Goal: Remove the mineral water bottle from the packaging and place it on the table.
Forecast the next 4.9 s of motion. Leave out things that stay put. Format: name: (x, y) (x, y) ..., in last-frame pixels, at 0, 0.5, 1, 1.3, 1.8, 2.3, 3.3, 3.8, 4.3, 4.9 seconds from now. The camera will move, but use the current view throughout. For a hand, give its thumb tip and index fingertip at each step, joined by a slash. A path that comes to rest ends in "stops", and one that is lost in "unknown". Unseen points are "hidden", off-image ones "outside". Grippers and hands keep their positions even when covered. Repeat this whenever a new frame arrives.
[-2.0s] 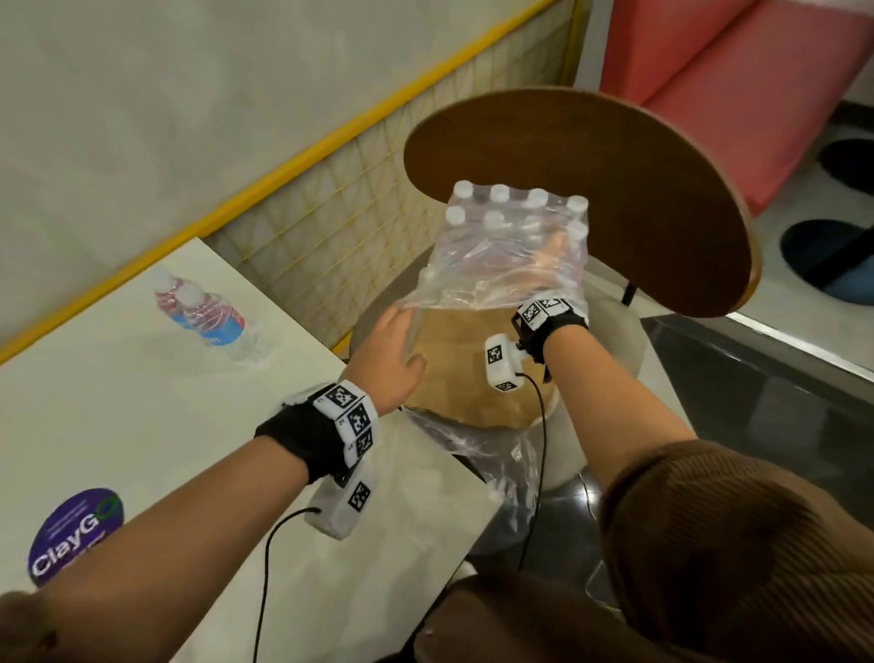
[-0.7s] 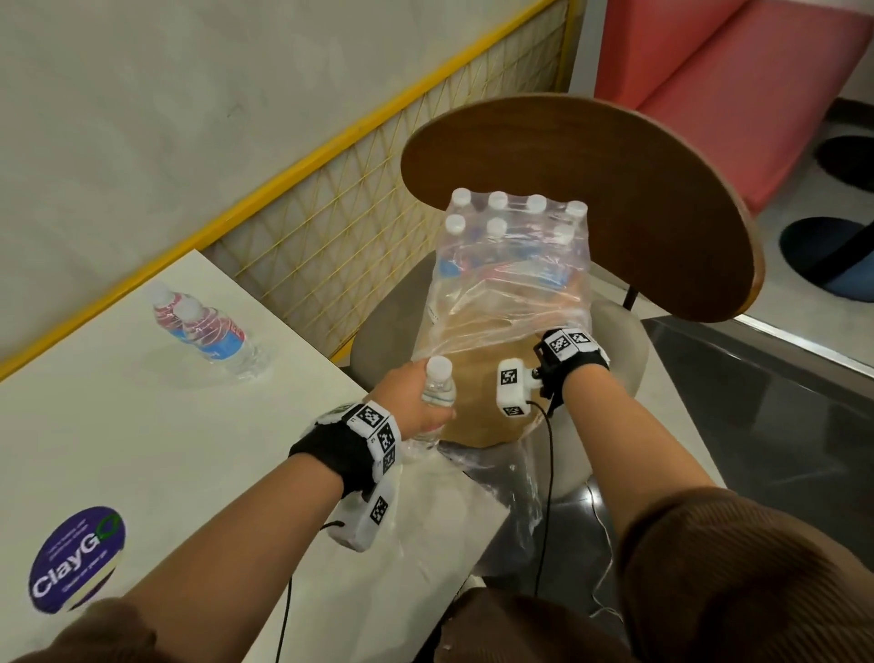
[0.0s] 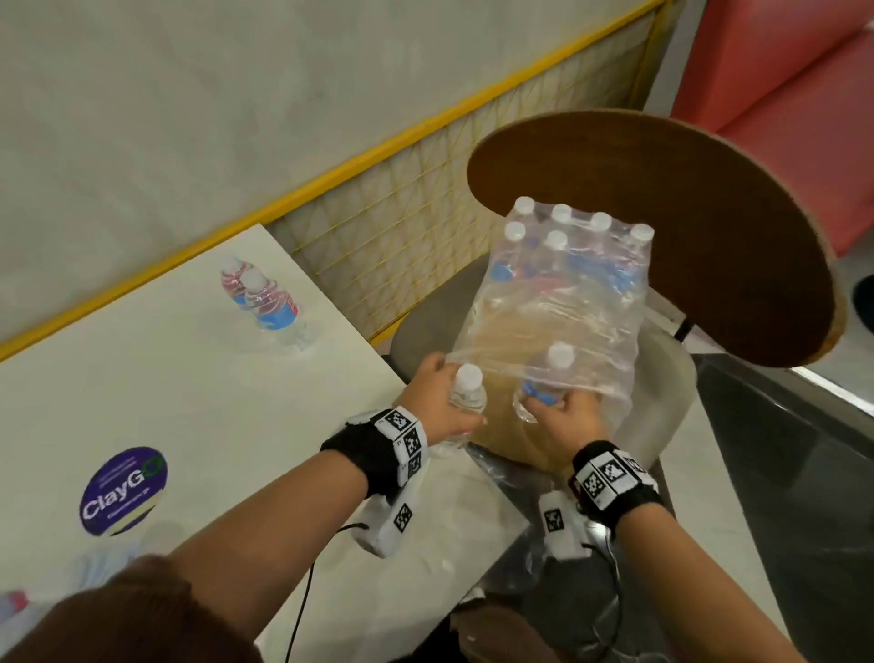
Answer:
small water bottle: (466, 399) (306, 468) (196, 577) (156, 608) hidden hidden hidden hidden hidden hidden
small water bottle: (549, 380) (384, 550) outside outside outside stops
small water bottle: (552, 267) (552, 267) (552, 267) (552, 267) (552, 267) (552, 267) (495, 375) (465, 393) (460, 393) (377, 429)
small water bottle: (508, 258) (508, 258) (508, 258) (508, 258) (508, 258) (508, 258) (508, 258) (508, 258) (533, 320) (419, 497)
left hand: (484, 422)/(467, 374) (332, 488)/(319, 441) (180, 585)/(223, 524) (115, 619)/(192, 562) (262, 548)/(281, 499) (454, 384)/(458, 334) (511, 394)/(502, 338) (487, 399)/(468, 359) (476, 400)/(460, 367) (390, 456)/(385, 412)
right hand: (523, 393)/(535, 381) (379, 594)/(369, 515) outside outside outside/(243, 627) (492, 418)/(499, 387) (495, 355)/(495, 345) (514, 301)/(518, 294) (527, 317)/(542, 301) (415, 514)/(407, 465)

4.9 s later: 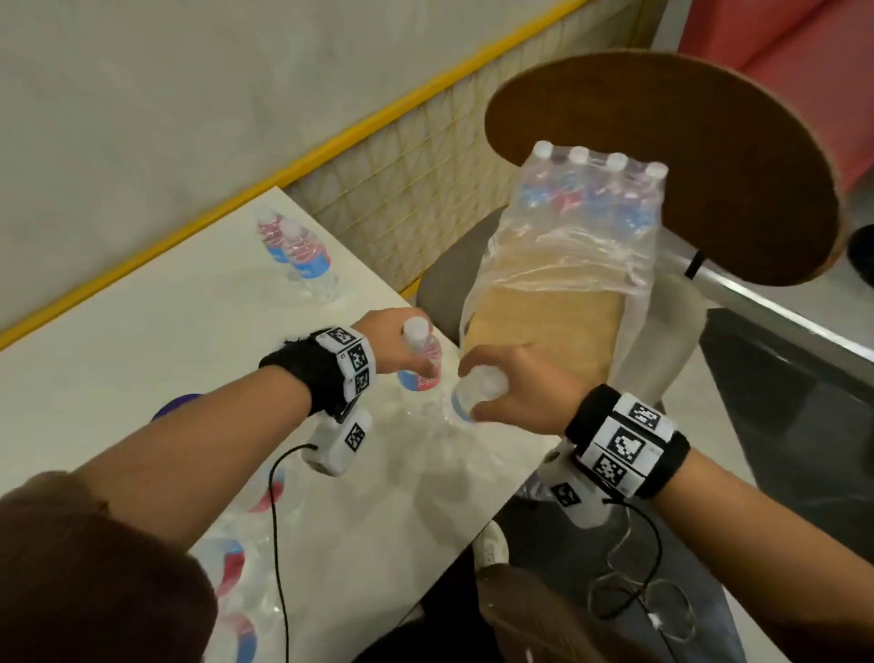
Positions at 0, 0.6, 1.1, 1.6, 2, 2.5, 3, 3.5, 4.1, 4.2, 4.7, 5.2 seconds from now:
clear plastic bottle packaging with cardboard base: (567, 267) (567, 267) (567, 267) (554, 264) (554, 251) (562, 262) (562, 276) stops
small water bottle: (419, 358) (279, 456) hidden hidden hidden hidden hidden hidden hidden hidden hidden hidden
small water bottle: (477, 392) (235, 592) hidden hidden hidden hidden hidden hidden hidden hidden hidden (257, 581)
small water bottle: (608, 190) (608, 190) (608, 190) (608, 190) (614, 176) (618, 194) (506, 308) (518, 312) (508, 305) (505, 311) (414, 358) (285, 461)
small water bottle: (645, 200) (645, 200) (645, 200) (645, 200) (645, 200) (645, 200) (645, 200) (642, 190) (590, 252) (565, 278) (472, 396) (326, 494)
left hand: (439, 372)/(429, 337) (247, 458)/(283, 418) (435, 364)/(425, 349) (500, 287)/(497, 270) (497, 243)/(512, 210) (503, 255)/(517, 231) (538, 319)/(519, 292) (537, 321)/(527, 289) (532, 317)/(521, 296) (532, 325)/(517, 296) (434, 372)/(421, 329) (289, 440)/(295, 373)
right hand: (471, 412)/(458, 374) (254, 615)/(216, 568) (374, 499)/(371, 452) (540, 311)/(553, 287) (577, 228)/(566, 177) (572, 210)/(586, 167) (525, 279)/(518, 278) (571, 251)/(585, 234) (574, 281)/(595, 258) (558, 296)/(559, 305) (476, 434)/(448, 377) (334, 531)/(316, 455)

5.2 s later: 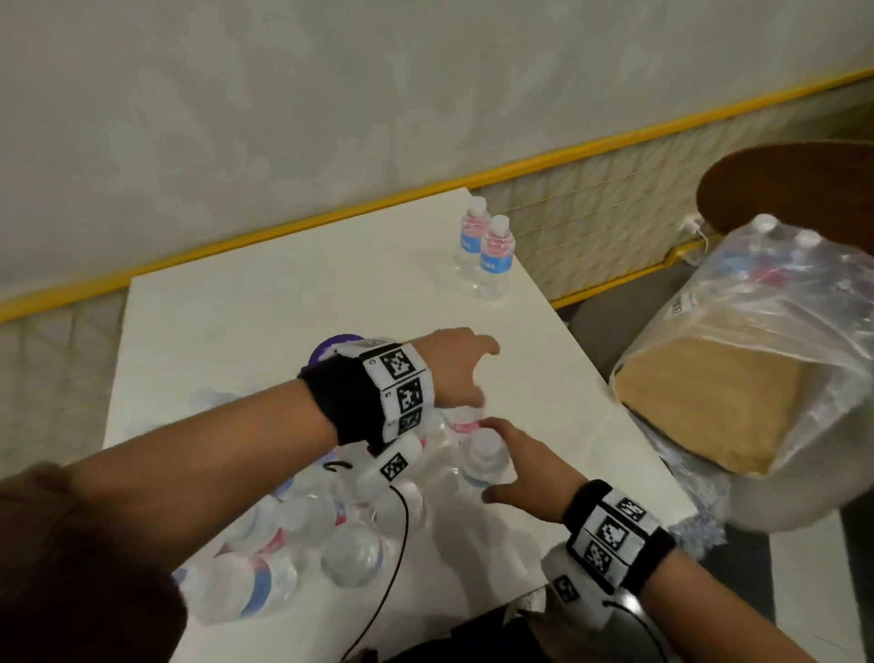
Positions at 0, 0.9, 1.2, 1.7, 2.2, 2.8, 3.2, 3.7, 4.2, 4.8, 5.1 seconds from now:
small water bottle: (352, 552) (352, 552) (352, 552) (352, 552) (352, 552) (352, 552) (352, 552) (352, 552) (343, 559) (313, 528) (313, 528)
small water bottle: (462, 417) hidden hidden (443, 410) stops
small water bottle: (482, 461) (464, 468) (456, 471) (456, 471) (456, 471) (456, 471) (462, 470) (408, 465) stops
small water bottle: hidden (315, 443) (322, 410) (314, 373) stops
small water bottle: hidden hidden hidden hidden hidden (256, 419) (279, 422) (269, 414) (284, 399) stops
small water bottle: hidden (254, 525) (254, 525) (254, 525) (254, 525) (254, 525) (254, 525) (254, 525) (254, 525) (254, 525) (259, 507)
small water bottle: hidden (147, 590) (147, 590) (147, 590) (147, 590) (147, 590) (147, 590) (147, 590) (147, 590) (158, 588) (179, 625)
small water bottle: hidden hidden hidden hidden hidden hidden hidden hidden (91, 479) (99, 459) (99, 459)
left hand: (487, 399)/(499, 345) (309, 442)/(318, 407) (323, 405)/(321, 383) (357, 388)/(382, 336) (340, 400)/(362, 363) (277, 379)/(276, 342) (284, 423)/(291, 399) (232, 437)/(254, 404) (157, 467)/(166, 418) (157, 587)/(168, 482) (184, 558)/(188, 456)
right hand: (480, 496)/(478, 424) (338, 422)/(322, 389) (359, 409)/(342, 379) (421, 375)/(423, 330) (416, 405)/(414, 359) (464, 453)/(479, 385) (460, 463)/(465, 420) (415, 475)/(443, 441) (296, 608)/(319, 585) outside/(314, 571) (203, 623)/(286, 516)

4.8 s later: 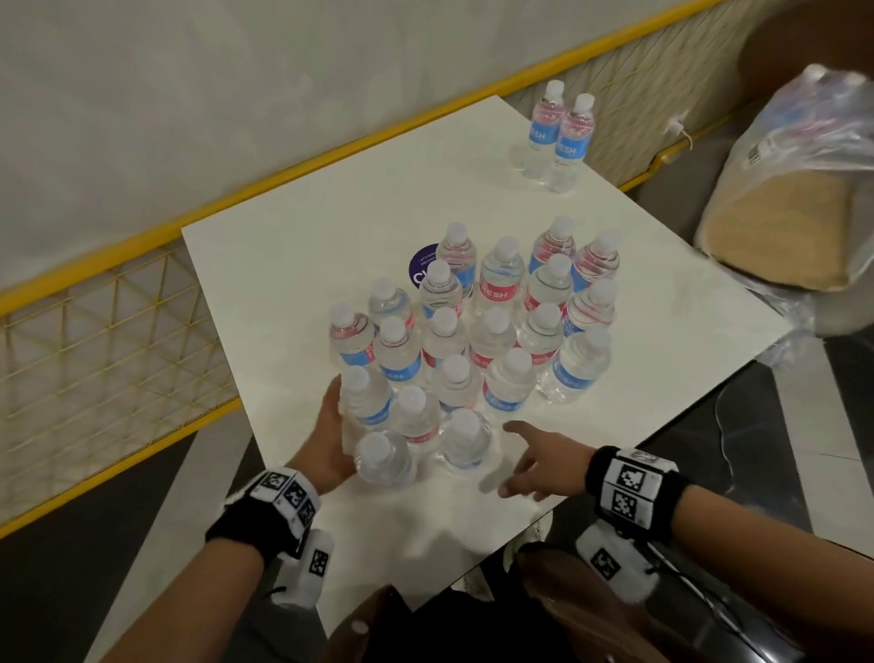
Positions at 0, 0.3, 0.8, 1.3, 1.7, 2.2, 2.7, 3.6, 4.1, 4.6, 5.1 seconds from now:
small water bottle: (501, 276) (501, 276) (501, 276) (501, 276) (501, 276) (501, 276) (501, 276) (480, 261) (476, 254) stops
small water bottle: (508, 381) (508, 381) (508, 381) (508, 381) (508, 381) (508, 381) (508, 381) (478, 346) (461, 335) stops
small water bottle: (548, 286) (548, 286) (548, 286) (548, 286) (548, 286) (548, 286) (548, 286) (522, 265) (519, 254) stops
small water bottle: (578, 362) (578, 362) (578, 362) (578, 362) (578, 362) (578, 362) (578, 362) (537, 344) (510, 328) stops
small water bottle: (595, 261) (595, 261) (595, 261) (595, 261) (595, 261) (595, 261) (595, 261) (595, 261) (595, 261) (586, 274) (614, 342)
small water bottle: (590, 309) (590, 309) (590, 309) (590, 309) (590, 309) (590, 309) (590, 309) (551, 295) (536, 295) stops
small water bottle: (456, 257) (456, 257) (456, 257) (456, 257) (456, 257) (456, 257) (456, 257) (449, 230) stops
small water bottle: (552, 246) (552, 246) (552, 246) (552, 246) (552, 246) (552, 246) (552, 246) (552, 246) (552, 246) (552, 247) (583, 303)
small water bottle: (541, 334) (541, 334) (541, 334) (541, 334) (541, 334) (541, 334) (541, 334) (510, 305) (499, 285) stops
small water bottle: (492, 339) (492, 339) (492, 339) (492, 339) (492, 339) (492, 339) (492, 339) (465, 298) (452, 291) stops
small water bottle: (441, 290) (441, 290) (441, 290) (441, 290) (441, 290) (441, 290) (441, 290) (434, 267) (427, 259) stops
small water bottle: (444, 338) (444, 338) (444, 338) (444, 338) (444, 322) (438, 307) stops
small water bottle: (456, 383) (454, 377) (454, 372) (454, 372) (441, 371) (388, 338) (396, 335) stops
small water bottle: (464, 437) (457, 431) (450, 426) (448, 423) (416, 415) (348, 364) (361, 366) stops
small water bottle: (385, 459) (418, 482) (418, 482) (366, 425) (358, 405) (303, 350) (304, 341) stops
small water bottle: (415, 416) (411, 406) (408, 393) (408, 393) (392, 370) (345, 321) (346, 311) stops
small water bottle: (366, 396) (366, 384) (359, 374) (359, 374) (348, 357) (302, 303) stops
small water bottle: (399, 350) (399, 350) (399, 350) (399, 350) (399, 323) (393, 291) (392, 280) stops
small water bottle: (352, 336) (352, 336) (352, 336) (352, 336) (352, 336) (353, 278) (352, 266) stops
small water bottle: (391, 305) (391, 305) (391, 305) (391, 305) (391, 305) (395, 254) stops
left hand: (389, 455)/(355, 376) (412, 424)/(354, 357) (399, 460)/(353, 400) (403, 485)/(380, 463) (401, 433)/(383, 420) (336, 401)/(309, 369) (426, 409)/(413, 414) (496, 371)/(444, 338) (543, 387)/(519, 408) (534, 343)/(521, 365) (517, 378)/(506, 391)
right hand: (496, 495)/(502, 429) (444, 473)/(467, 387) (458, 517)/(480, 492) (444, 462)/(481, 470) (407, 453)/(451, 361) (357, 401)/(418, 338) (508, 452)/(520, 461) (510, 383)/(546, 313) (588, 333)/(606, 308) (545, 242)/(556, 208) (584, 303)/(591, 278)

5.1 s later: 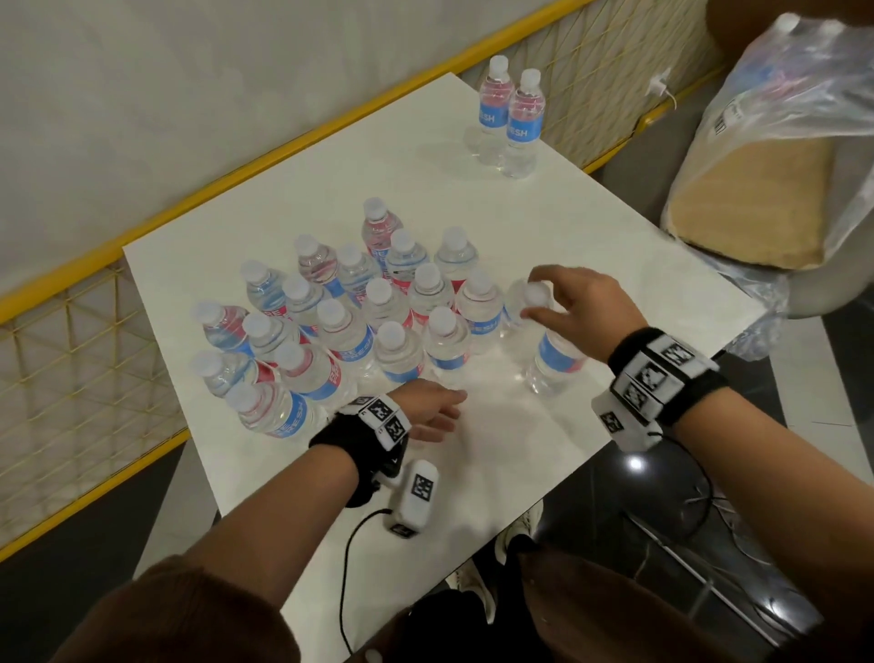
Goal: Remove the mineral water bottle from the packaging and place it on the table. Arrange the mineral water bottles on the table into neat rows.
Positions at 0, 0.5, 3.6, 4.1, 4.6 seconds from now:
clear plastic bottle packaging with cardboard base: (772, 157) (772, 157) (776, 152) (762, 192) (760, 224)
small water bottle: (557, 353) (464, 444) hidden hidden hidden
small water bottle: (772, 52) hidden hidden hidden (821, 85)
small water bottle: (815, 57) hidden hidden hidden (861, 96)
small water bottle: (527, 309) (416, 412) hidden hidden hidden
left hand: (465, 391)/(458, 403) (449, 441)/(442, 396) (725, 140)/(728, 139) (715, 186)/(678, 132) (761, 212)/(710, 171)
right hand: (525, 312)/(532, 283) (414, 420)/(401, 388) unknown

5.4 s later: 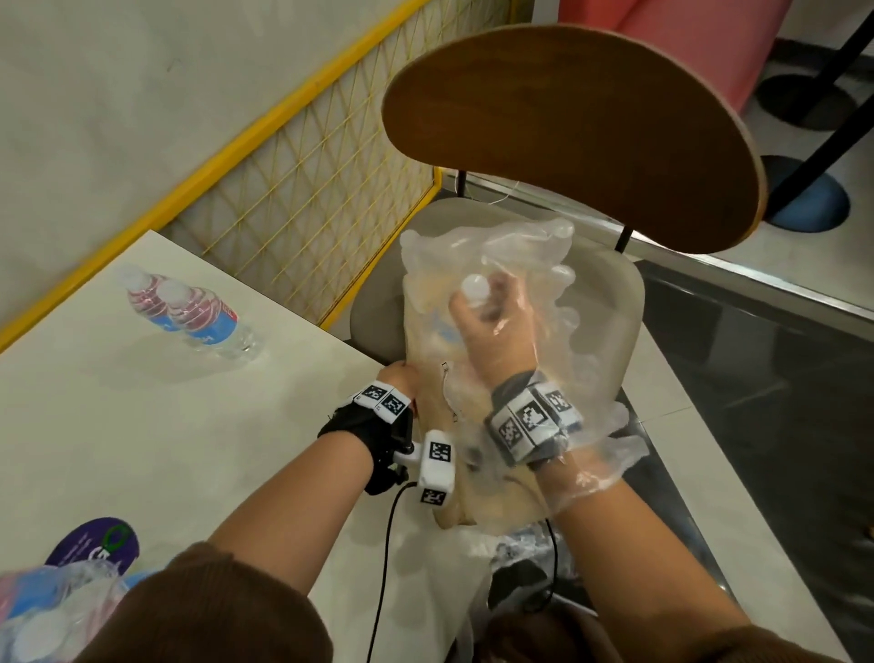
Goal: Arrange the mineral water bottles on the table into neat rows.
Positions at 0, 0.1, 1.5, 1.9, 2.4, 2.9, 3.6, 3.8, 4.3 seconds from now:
clear plastic bottle packaging with cardboard base: (498, 369) (502, 362) (509, 331) (573, 305) (566, 318) (566, 318) (566, 318) (566, 318) (518, 321)
small water bottle: (464, 317) (468, 323) (476, 343) (459, 371) (430, 365) (413, 363) (224, 516) hidden hidden
small water bottle: (503, 349) (509, 352) (503, 401) (497, 424) (468, 418) (461, 427) (253, 558) (261, 558) (261, 558)
left hand: (419, 375)/(419, 371) (426, 369)/(426, 366) (452, 364)/(450, 286) (454, 316)/(435, 283) (454, 406)/(437, 326) (428, 371)/(393, 327) (232, 497)/(211, 467) (282, 444)/(261, 397) (418, 352)/(419, 328)
right hand: (452, 290)/(480, 278) (461, 297)/(485, 291) (473, 324)/(490, 308) (450, 353)/(454, 331) (420, 343)/(431, 358) (423, 413)/(426, 351) (203, 595)/(213, 519) (387, 371)/(402, 298) (496, 342)/(483, 281)

